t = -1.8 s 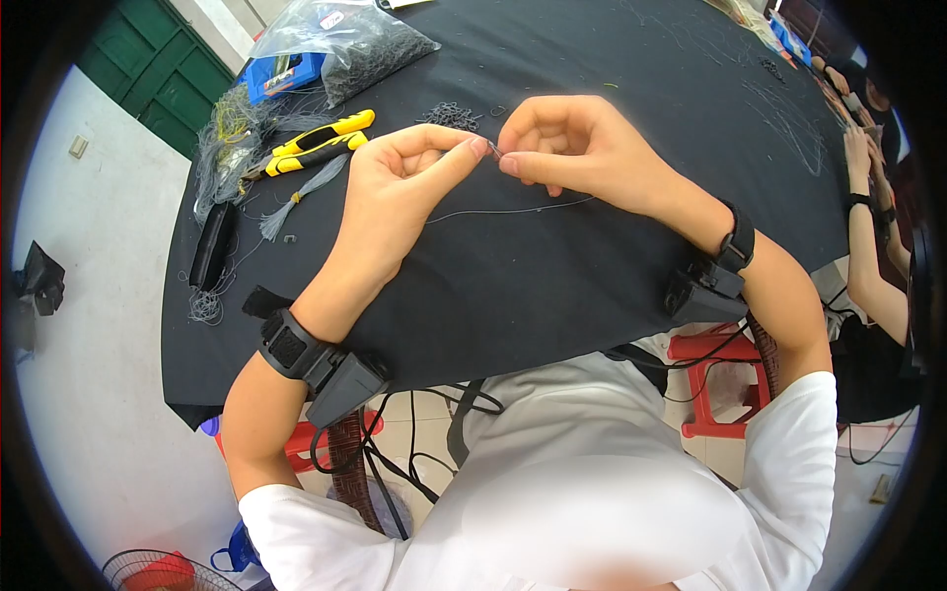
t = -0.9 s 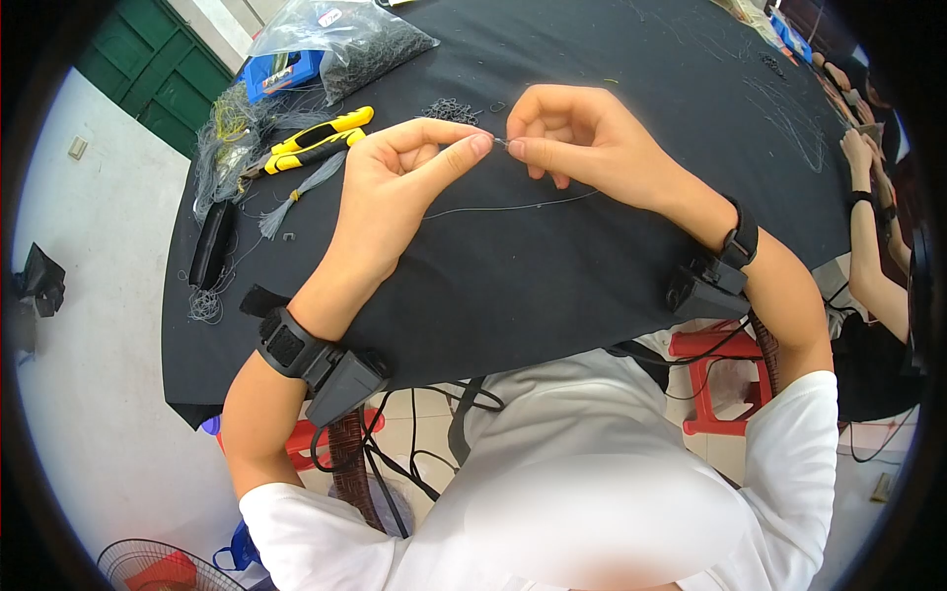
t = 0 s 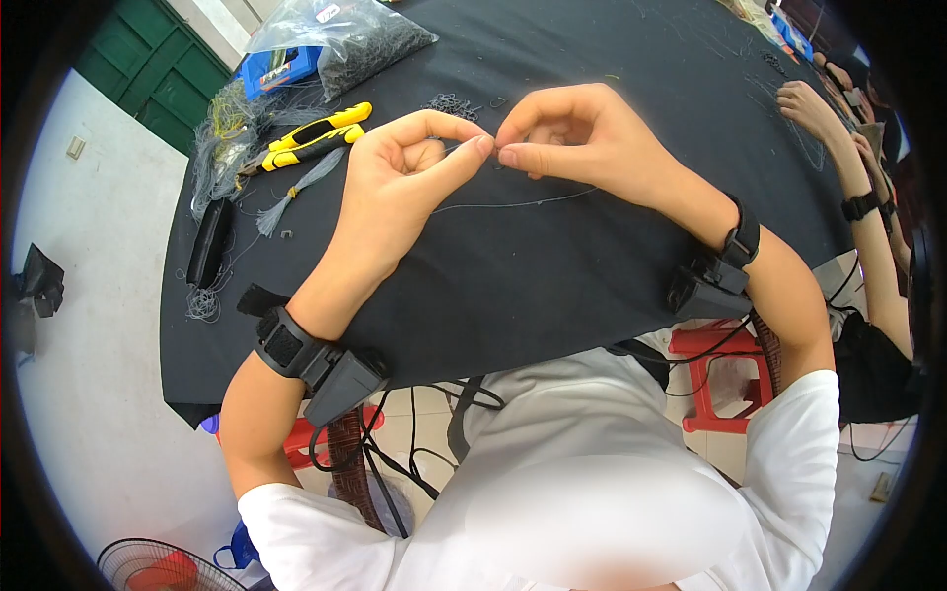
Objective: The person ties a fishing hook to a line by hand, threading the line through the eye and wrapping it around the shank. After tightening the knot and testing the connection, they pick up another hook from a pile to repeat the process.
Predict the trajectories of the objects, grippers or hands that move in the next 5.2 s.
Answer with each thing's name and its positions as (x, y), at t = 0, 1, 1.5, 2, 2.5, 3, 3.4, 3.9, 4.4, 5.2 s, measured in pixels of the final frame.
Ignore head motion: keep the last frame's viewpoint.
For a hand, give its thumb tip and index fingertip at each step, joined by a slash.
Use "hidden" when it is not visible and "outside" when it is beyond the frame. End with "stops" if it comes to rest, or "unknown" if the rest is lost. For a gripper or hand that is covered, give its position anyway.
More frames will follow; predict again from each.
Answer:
small metal fishing hook: (496, 145) (501, 147) (500, 149) (501, 150) (504, 150) (507, 137) (540, 150) (569, 157) (594, 172) (583, 229)
thin gray fishing line: (503, 205) (505, 204) (506, 204) (504, 204) (502, 205) (492, 207) (467, 211) hidden hidden (543, 129)
right hand: (511, 161)/(504, 155) (512, 159)/(508, 155) (510, 162)/(515, 160) (511, 164)/(511, 161) (513, 174)/(512, 167) (499, 187)/(484, 169) (484, 238)/(476, 218) (478, 239)/(472, 231) (489, 251)/(485, 254) (582, 59)/(566, 48)

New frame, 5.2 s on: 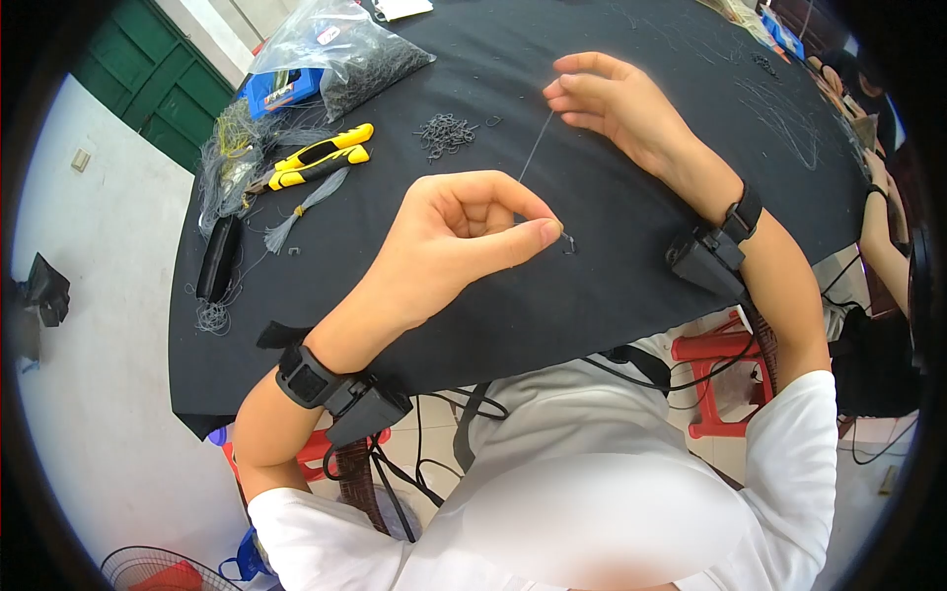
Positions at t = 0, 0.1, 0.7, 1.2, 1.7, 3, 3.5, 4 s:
small metal fishing hook: (571, 241) (566, 237) (546, 216) (526, 187) (516, 177) (508, 180) (503, 177) (491, 170)
thin gray fishing line: (534, 148) (536, 141) (549, 125) (473, 183) (450, 212) (500, 213) (492, 219) (476, 240)
left hand: (546, 232)/(546, 230) (543, 231)/(543, 228) (520, 217)/(521, 207) (492, 191)/(495, 178) (486, 186)/(490, 171) (481, 186)/(485, 173) (489, 181)/(487, 170) (475, 163)/(474, 154)
right hand: (571, 77)/(555, 66) (575, 73)/(562, 59) (565, 73)/(546, 70) (533, 132)/(512, 123) (532, 157)/(518, 148) (521, 198)/(519, 193) (521, 189)/(517, 182) (508, 191)/(504, 197)

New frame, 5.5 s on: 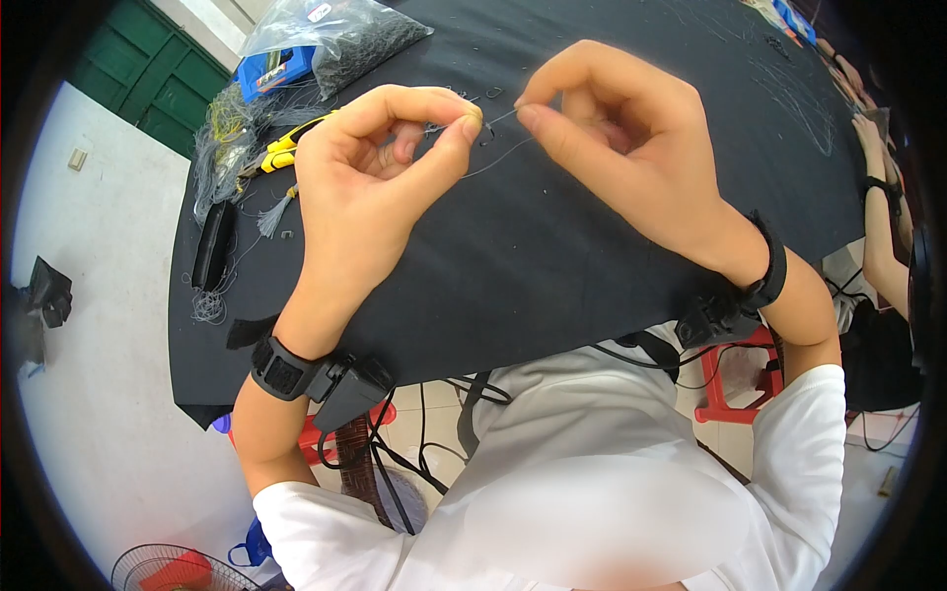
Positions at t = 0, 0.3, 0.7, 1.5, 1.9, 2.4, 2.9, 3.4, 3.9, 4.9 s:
small metal fishing hook: (488, 131) (510, 151) (519, 152) (484, 131) (511, 153) (516, 153) (505, 144) (504, 135) (533, 166) (521, 150)
thin gray fishing line: (497, 160) (495, 189) (471, 244) (471, 185) (535, 149) (538, 142) (477, 196) (464, 192) (547, 147) (532, 166)
left hand: (468, 132)/(468, 109) (482, 150)/(482, 125) (488, 137)/(500, 126) (472, 121)/(473, 111) (500, 141)/(500, 126) (493, 139)/(497, 120) (473, 126)/(487, 117) (481, 126)/(488, 115) (514, 155)/(517, 140) (494, 138)/(498, 128)
right hand: (538, 124)/(538, 116) (527, 121)/(520, 125) (509, 159)/(515, 177) (514, 163)/(510, 149) (526, 110)/(522, 92) (535, 106)/(537, 99) (509, 169)/(522, 171) (509, 198)/(507, 184) (547, 102)/(542, 81) (539, 73)/(531, 74)

